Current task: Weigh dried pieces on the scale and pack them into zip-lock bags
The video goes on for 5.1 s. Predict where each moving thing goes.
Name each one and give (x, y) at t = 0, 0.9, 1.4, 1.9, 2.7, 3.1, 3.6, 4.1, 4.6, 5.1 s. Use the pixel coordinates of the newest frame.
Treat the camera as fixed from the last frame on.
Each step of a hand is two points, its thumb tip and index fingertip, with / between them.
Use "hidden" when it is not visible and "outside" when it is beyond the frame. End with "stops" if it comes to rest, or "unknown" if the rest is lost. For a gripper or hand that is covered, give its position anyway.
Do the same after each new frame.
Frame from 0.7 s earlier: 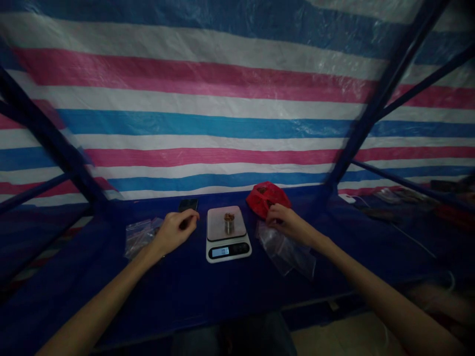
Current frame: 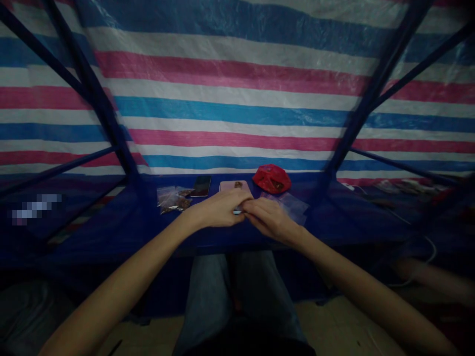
small clear plastic cup: (238, 187) (238, 187) (238, 191) (244, 181) (235, 185) (233, 183) (256, 175) (254, 180) hidden hidden
clear zip-lock bag: (239, 210) (224, 181) (225, 175) (225, 186) (227, 191) (228, 189) (218, 183) (221, 184) (233, 189) (239, 188)
portion of brown dried pieces: (238, 185) (238, 185) (238, 189) (242, 180) (233, 184) (227, 186) (220, 189) (221, 187) (232, 192) (239, 193)
left hand: (243, 215)/(253, 208) (224, 184)/(228, 176) (227, 176)/(230, 172) (226, 183)/(230, 181) (232, 189)/(232, 184) (234, 187)/(235, 182) (230, 174)/(224, 173) (228, 170)/(229, 181) (235, 175)/(233, 177) (235, 175)/(235, 178)
right hand: (247, 218)/(238, 213) (243, 170)/(239, 166) (236, 189)/(236, 183) (237, 186)/(236, 178) (234, 188)/(230, 181) (240, 185)/(227, 176) (258, 170)/(253, 169) (252, 183)/(253, 180) (237, 178)/(236, 187) (244, 175)/(242, 183)

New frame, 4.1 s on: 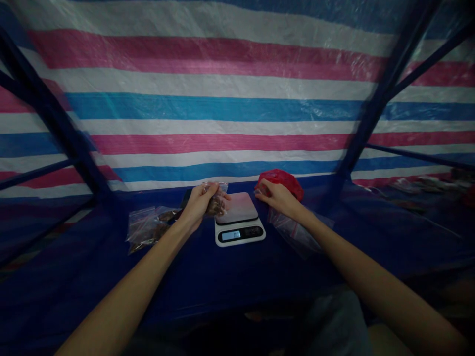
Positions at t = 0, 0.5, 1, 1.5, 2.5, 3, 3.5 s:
small clear plastic cup: (258, 191) hidden hidden hidden (260, 201) stops
clear zip-lock bag: (216, 200) (232, 207) (241, 206) (242, 216) (165, 214) stops
portion of brown dried pieces: (215, 207) (231, 215) (241, 214) (242, 224) (164, 218) stops
left hand: (223, 182)/(227, 196) (234, 188)/(231, 192) (234, 189)/(234, 193) (245, 196)/(242, 200) (170, 198)/(168, 192) (160, 192)/(164, 190) (174, 201)/(178, 201)
right hand: (256, 194)/(257, 191) (237, 194)/(236, 205) (247, 188)/(245, 198) (242, 194)/(246, 206) (279, 193)/(275, 196) (270, 192)/(261, 188) unknown

